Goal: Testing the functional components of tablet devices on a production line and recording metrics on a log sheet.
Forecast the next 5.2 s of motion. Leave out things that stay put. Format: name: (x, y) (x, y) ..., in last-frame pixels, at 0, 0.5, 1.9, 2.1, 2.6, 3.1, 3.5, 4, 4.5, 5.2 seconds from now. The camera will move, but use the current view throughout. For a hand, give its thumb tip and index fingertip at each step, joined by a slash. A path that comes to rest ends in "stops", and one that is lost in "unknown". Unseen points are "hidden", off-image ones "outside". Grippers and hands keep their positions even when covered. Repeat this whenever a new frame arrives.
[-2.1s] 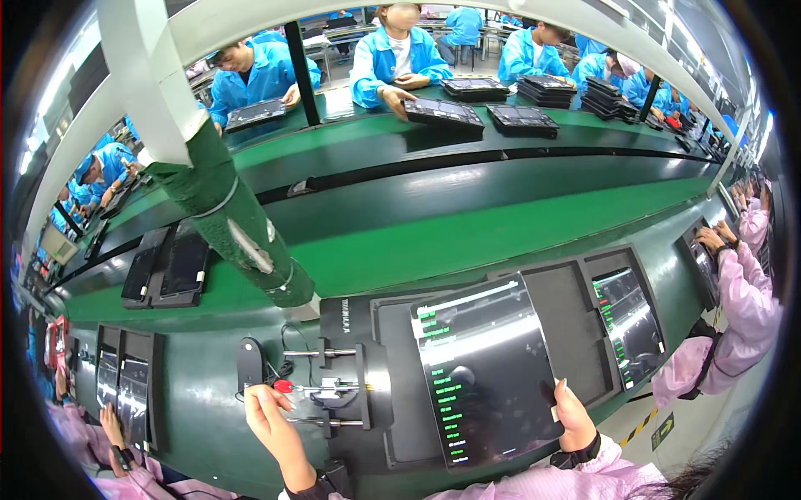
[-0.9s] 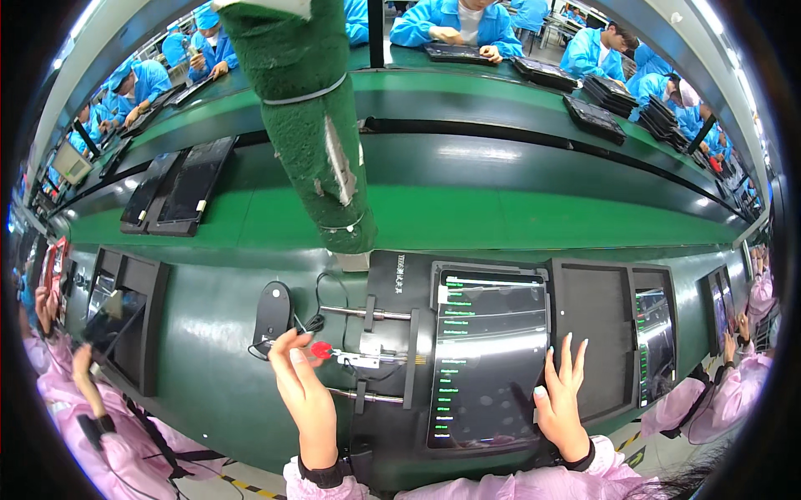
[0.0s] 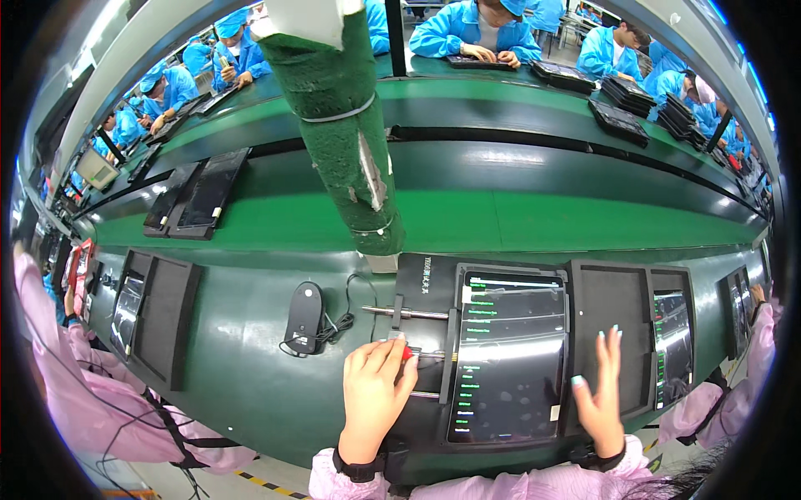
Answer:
toggle clamp with red handle: (405, 354) (401, 352) (378, 348) (360, 353) (357, 345) (405, 352) stops
white pen with charm: hidden hidden hidden (542, 355) (499, 365) (505, 349) (529, 351) hidden hidden hidden
left hand: (409, 362)/(402, 339) (413, 355)/(405, 340) (393, 347)/(387, 339) (367, 343)/(367, 337) (368, 351)/(359, 335) (410, 361)/(408, 341) (412, 364)/(409, 342) (400, 360)/(404, 339) (292, 325)/(277, 306) (311, 338)/(298, 305)

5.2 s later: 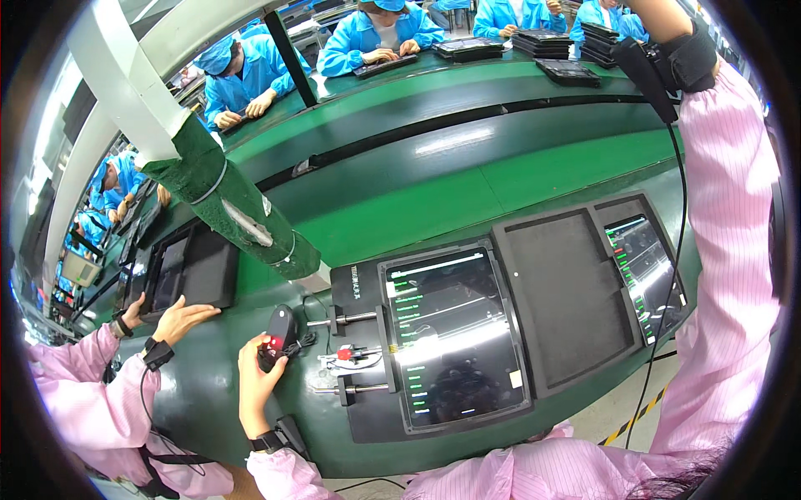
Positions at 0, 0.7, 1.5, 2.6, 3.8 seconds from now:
white pen with charm: hidden (671, 190) (633, 327) (543, 323) (541, 333)
white paper log sheet: hidden (471, 72) (516, 340) stops
left hand: (285, 363)/(266, 337) (265, 368)/(249, 349) (493, 441)/(488, 435) (526, 441)/(517, 439) (526, 443)/(519, 436)
right hand: outside (656, 120)/(649, 66) (638, 361)/(618, 315) (495, 323)/(490, 323) (491, 327)/(494, 327)

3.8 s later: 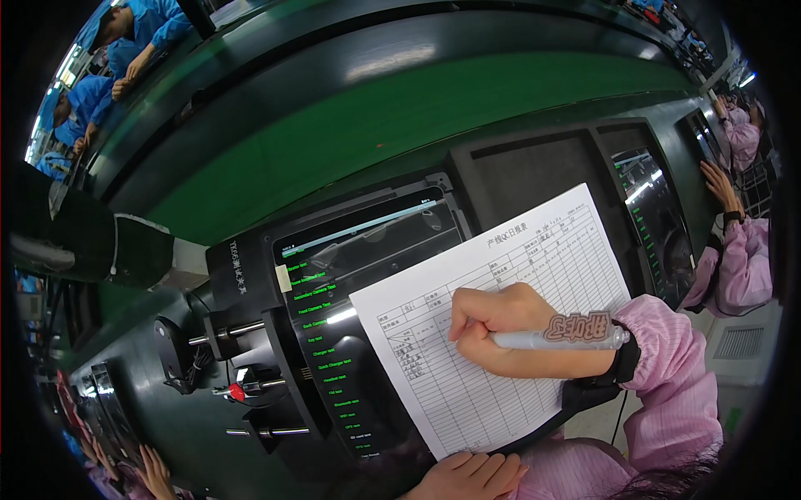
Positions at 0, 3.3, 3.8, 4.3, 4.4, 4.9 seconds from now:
left hand: (521, 467)/(511, 460) (319, 480)/(318, 482) (258, 463)/(262, 468) (282, 421)/(249, 399) (286, 422)/(257, 400) (253, 420)/(225, 402)

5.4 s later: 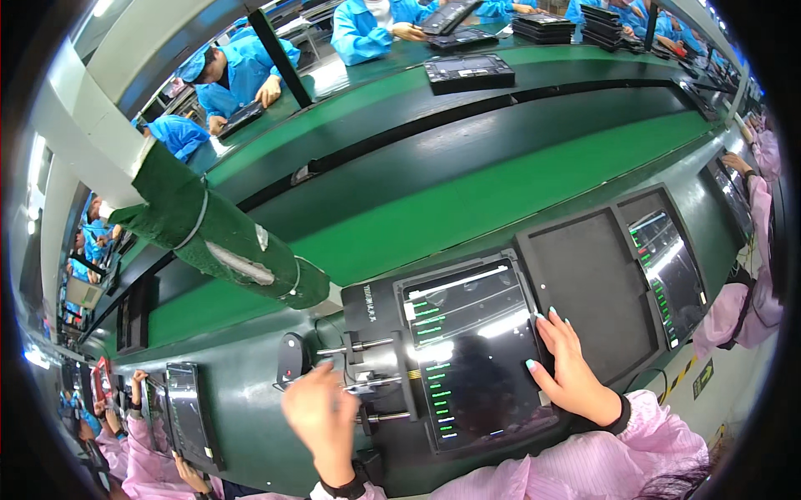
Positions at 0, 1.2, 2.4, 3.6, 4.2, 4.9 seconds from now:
tablet with green test list: (481, 354) (476, 352) (589, 322) (613, 279) stops
tablet with green and red test list: (668, 275) (668, 275) (668, 275) (674, 270) (623, 276) (542, 321)
toggle clamp with red handle: (344, 389) (309, 387) stops
left hand: (335, 389)/(332, 376) (291, 378)/(307, 374) (527, 386)/(521, 354) (431, 392)/(443, 394) (563, 418)/(570, 390) (546, 421)/(549, 411)
right hand: (533, 366)/(544, 320) (517, 364)/(505, 337) (644, 307)/(622, 321) (723, 244)/(705, 264) (704, 286)/(667, 276) (619, 312)/(568, 309)

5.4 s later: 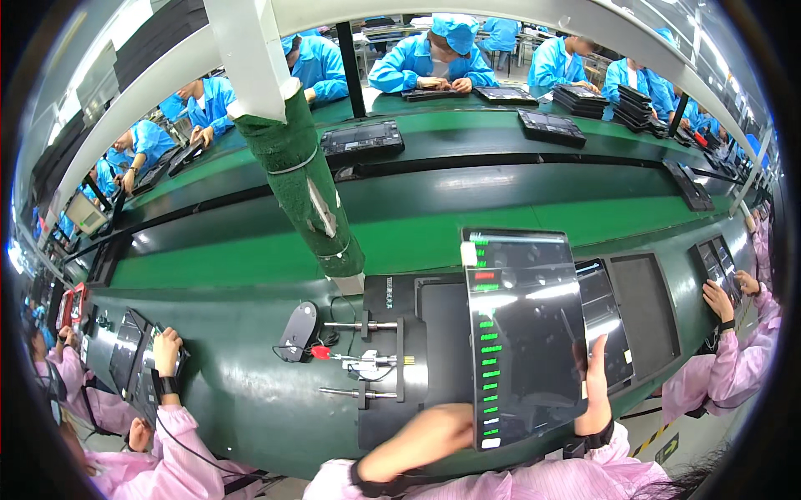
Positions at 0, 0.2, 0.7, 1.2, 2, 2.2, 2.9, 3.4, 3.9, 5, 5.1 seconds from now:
tablet with green and red test list: (524, 335) (516, 355) (479, 355) stops
toggle clamp with red handle: (320, 352) (320, 352) (321, 353) (326, 355) (378, 358) (380, 358) (380, 360) (347, 355) (377, 358) stops
left hand: (478, 428)/(486, 418) (356, 377)/(361, 379) (311, 358)/(320, 361) (319, 355)/(320, 342) (387, 378)/(381, 355) (385, 379)/(380, 355) (380, 365)/(378, 351) (353, 361)/(342, 353) (384, 383)/(376, 355) stops
right hand: (599, 339)/(557, 344) (588, 348)/(552, 355) (561, 357)/(531, 351) (528, 369)/(539, 351) unknown

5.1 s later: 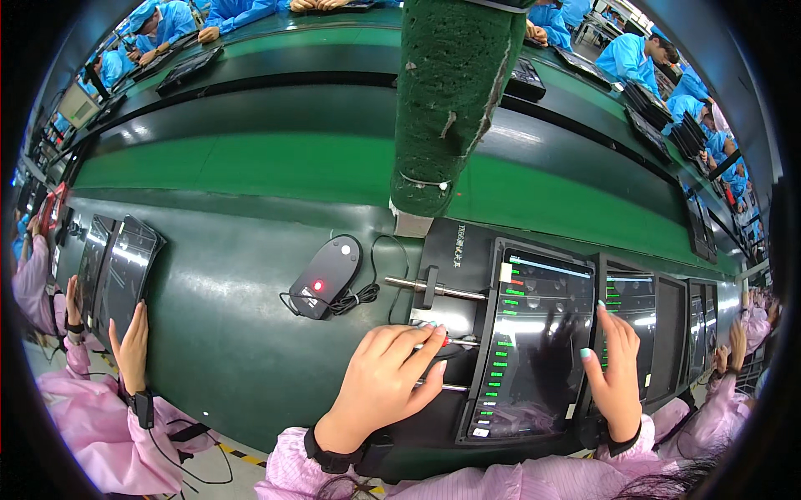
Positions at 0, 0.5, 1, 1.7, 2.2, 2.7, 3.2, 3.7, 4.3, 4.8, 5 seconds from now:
tablet with green test list: (630, 325) (630, 325) (630, 325) (630, 325) (630, 325) (630, 325) (630, 325) (638, 313) (642, 194) (650, 194) (650, 194)
tablet with green and red test list: (533, 346) (533, 346) (559, 345) (596, 355) (673, 340) (664, 340) (662, 340) (670, 306) (654, 204) (642, 197) (642, 197)
black two-slot foam tray: (651, 335) (651, 335) (651, 335) (651, 335) (651, 335) (651, 335) (651, 335) (671, 309) (667, 206) stops
toggle clamp with red handle: (443, 341) (442, 341) (434, 340) (466, 340) (466, 340) (466, 340) (466, 340) hidden hidden hidden hidden
left hand: (433, 363)/(444, 334) (432, 360)/(440, 332) (426, 354)/(435, 331) (548, 377)/(560, 353) (592, 456)/(579, 461) (549, 412)/(534, 417) (539, 384)/(531, 397) (522, 389)/(515, 395) (536, 395)/(537, 403) (549, 394)/(547, 408) (544, 392)/(543, 405)
right hand: (582, 358)/(601, 311) (573, 382)/(593, 344) (619, 394)/(629, 340) (664, 391)/(616, 351) (700, 362)/(680, 342) (691, 342)/(680, 339) (603, 428)/(641, 417) (600, 383)/(645, 360) (622, 226)/(645, 224) (677, 319)/(682, 328) (678, 321)/(682, 329)

